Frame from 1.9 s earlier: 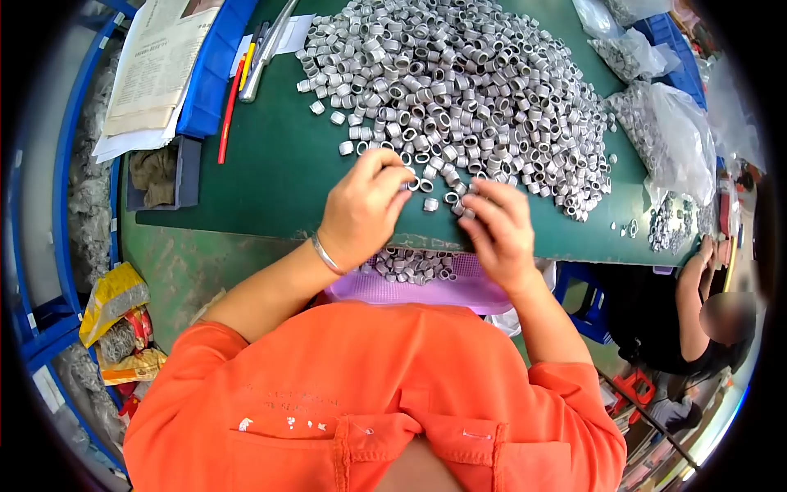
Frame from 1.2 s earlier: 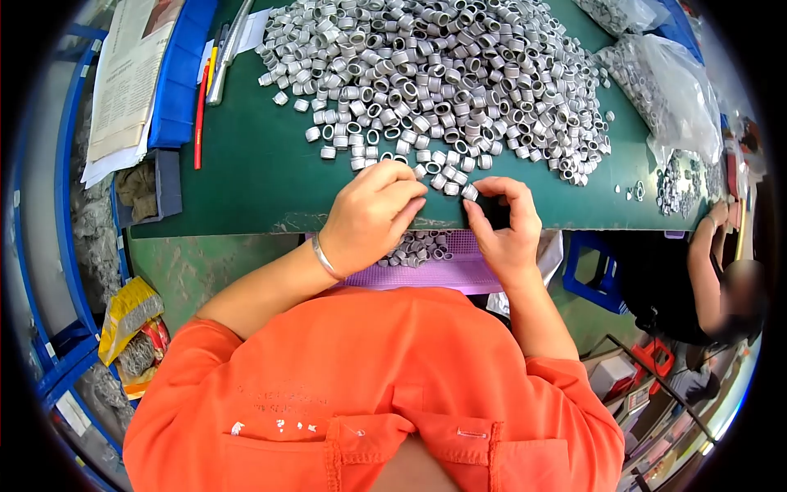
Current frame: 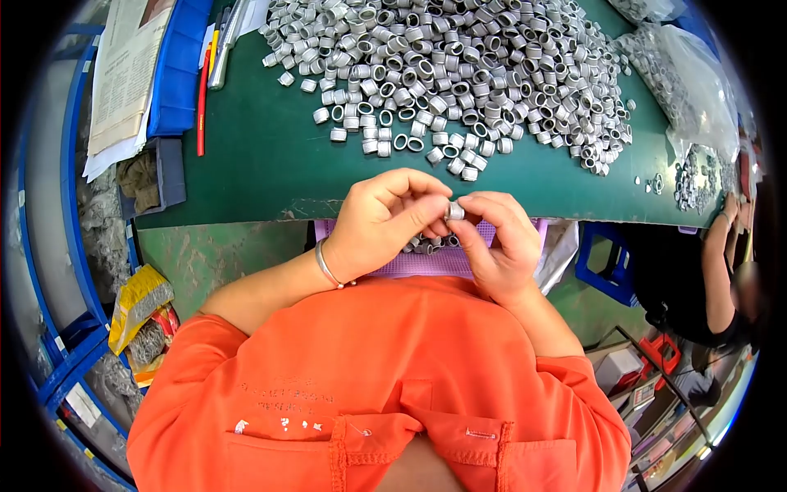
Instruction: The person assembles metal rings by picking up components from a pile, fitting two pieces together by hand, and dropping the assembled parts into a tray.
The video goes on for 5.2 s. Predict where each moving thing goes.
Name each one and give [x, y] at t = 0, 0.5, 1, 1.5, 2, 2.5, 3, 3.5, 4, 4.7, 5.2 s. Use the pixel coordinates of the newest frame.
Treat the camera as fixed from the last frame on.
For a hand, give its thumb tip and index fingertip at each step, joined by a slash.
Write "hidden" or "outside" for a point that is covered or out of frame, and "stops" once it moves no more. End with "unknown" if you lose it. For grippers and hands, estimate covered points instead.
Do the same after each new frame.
small silver metal ring: [455, 212] [444, 226] hidden hidden hidden hidden hidden hidden hidden hidden hidden
small silver metal ring: [470, 173] [470, 173] [457, 187] [455, 201] [454, 214] hidden hidden hidden hidden hidden hidden
small silver metal ring: [478, 162] [478, 162] [478, 162] [478, 162] [478, 162] [470, 181] [449, 202] [441, 226] hidden hidden hidden
small silver metal ring: [456, 166] [456, 166] [456, 166] [456, 166] [456, 166] [456, 166] [456, 166] [456, 166] [455, 183] [448, 201] [443, 198]
left hand: [437, 203]/[445, 192] [425, 225]/[437, 229] [436, 199]/[440, 187] [433, 203]/[437, 191] [441, 222]/[440, 211] [435, 211]/[439, 196] [436, 216]/[440, 192] [417, 218]/[427, 224] [431, 199]/[433, 171] [433, 208]/[436, 190] [430, 208]/[431, 189]
right hand: [452, 217]/[464, 201] [459, 234]/[464, 237] [467, 197]/[474, 191] [454, 213]/[460, 197] [463, 224]/[489, 198] [469, 191]/[481, 177] [451, 214]/[459, 194] [454, 236]/[453, 233] [454, 193]/[468, 180] [449, 214]/[454, 190] [452, 212]/[465, 197]

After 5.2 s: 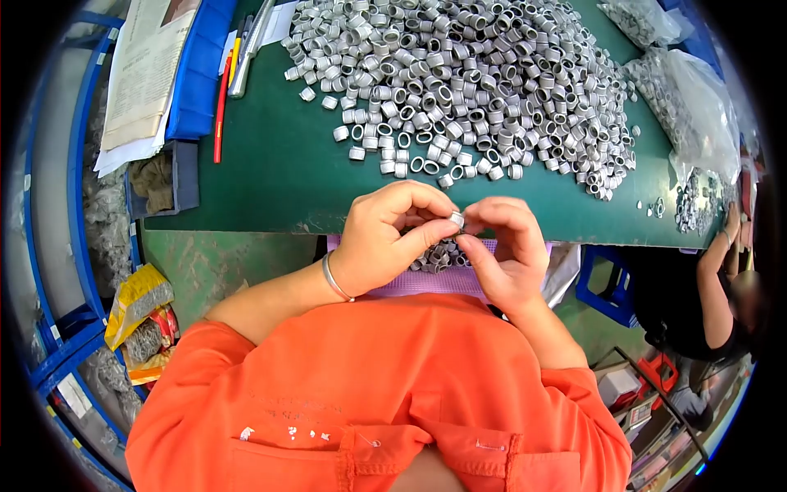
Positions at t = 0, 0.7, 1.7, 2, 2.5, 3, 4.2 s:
left hand: [443, 229]/[445, 212] [436, 225]/[434, 216] [395, 210]/[391, 200] [364, 183]/[330, 119] [417, 214]/[406, 153] [420, 202]/[428, 175] [468, 232]/[471, 216]
right hand: [464, 234]/[477, 221] [457, 235]/[487, 226] outside outside [449, 199]/[449, 170] [482, 206]/[493, 186] [487, 239]/[497, 218]

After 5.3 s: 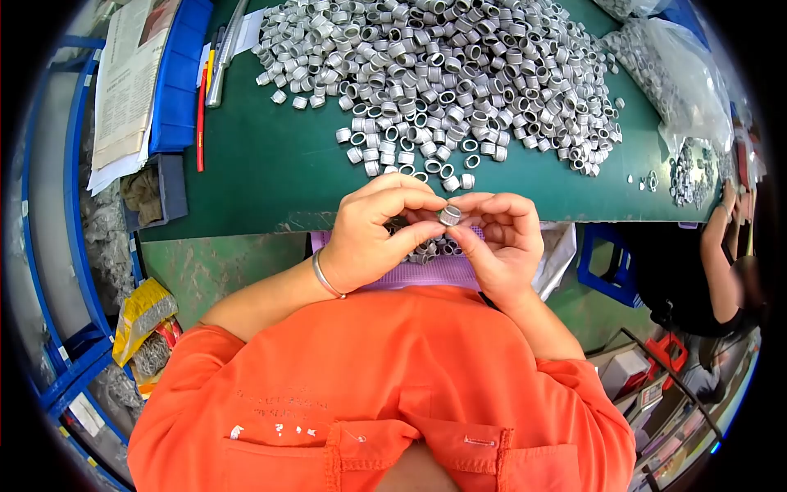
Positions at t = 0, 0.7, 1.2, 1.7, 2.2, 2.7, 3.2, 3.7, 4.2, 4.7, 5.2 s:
small silver metal ring: [467, 181] [456, 197] [448, 215] [445, 227] [442, 203] hidden hidden hidden hidden hidden hidden
small silver metal ring: [451, 183] [451, 183] [451, 183] [451, 183] [451, 183] [449, 190] [443, 191] [443, 191] [446, 197] [429, 210] [427, 230]
small silver metal ring: hidden hidden [419, 177] [419, 177] [419, 177] [426, 199] [434, 205] [434, 215] hidden hidden hidden
left hand: [438, 225]/[441, 206] [434, 221]/[435, 200] [436, 218]/[441, 204] [434, 227]/[437, 206] [427, 215]/[426, 196] [422, 216]/[428, 191] [420, 209]/[426, 196] [423, 226]/[433, 205] [412, 258]/[420, 246] [422, 220]/[428, 199] [413, 237]/[418, 220]
right hand: [452, 234]/[482, 203] [463, 211]/[467, 193] [459, 218]/[454, 205] [445, 241]/[466, 220] [458, 205]/[453, 193] [466, 187]/[466, 176] [437, 219]/[447, 198] [439, 226]/[447, 218] [446, 211]/[450, 192] [446, 212]/[454, 194] [430, 242]/[453, 213]

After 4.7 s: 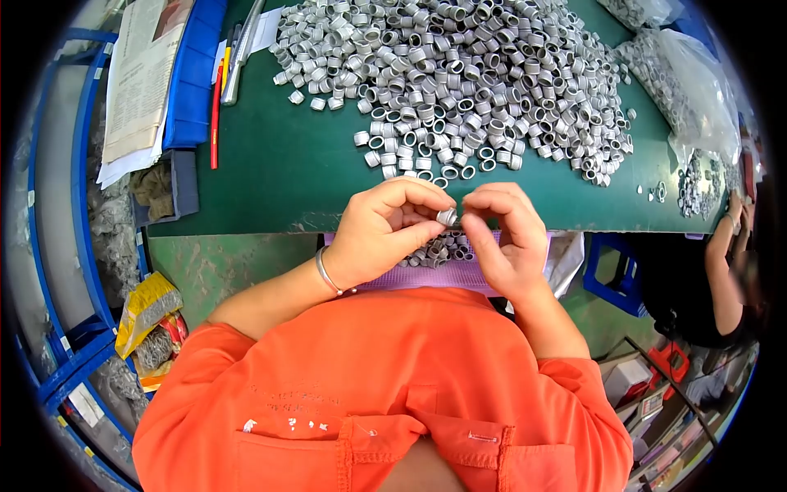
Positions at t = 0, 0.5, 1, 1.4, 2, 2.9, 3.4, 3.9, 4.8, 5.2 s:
small silver metal ring: [446, 216] [444, 236] [446, 236] [422, 223] outside hidden hidden hidden hidden hidden
small silver metal ring: [467, 172] [467, 172] [467, 172] [473, 179] [482, 185] [480, 187] [472, 212] [430, 139] hidden hidden
left hand: [439, 226]/[445, 205] [429, 242]/[435, 226] [431, 236]/[436, 226] [413, 225]/[422, 211] outside [433, 193]/[442, 173] [462, 219]/[464, 203] [419, 138]/[424, 126] [410, 181]/[406, 150] [432, 186]/[436, 169]
right hand: [462, 219]/[472, 201] [446, 248]/[469, 220] [448, 248]/[475, 217] [470, 189]/[475, 174] [490, 187]/[497, 179] [481, 192]/[490, 177] [464, 224]/[504, 184] [480, 192]/[484, 173] [510, 180]/[503, 152] [546, 193]/[541, 175]

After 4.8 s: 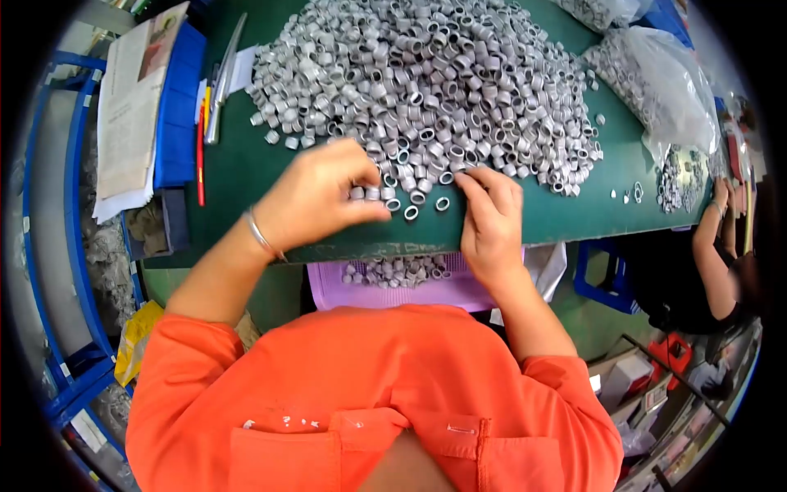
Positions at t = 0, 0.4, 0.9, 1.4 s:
small silver metal ring: hidden [461, 227] [466, 232] [450, 248]
left hand: [377, 213]/[371, 185] [399, 215]/[400, 200] [431, 252]/[435, 237] [436, 256]/[443, 254]
right hand: [475, 202]/[464, 177] [511, 211]/[504, 195] [456, 242]/[464, 223] [444, 258]/[454, 241]

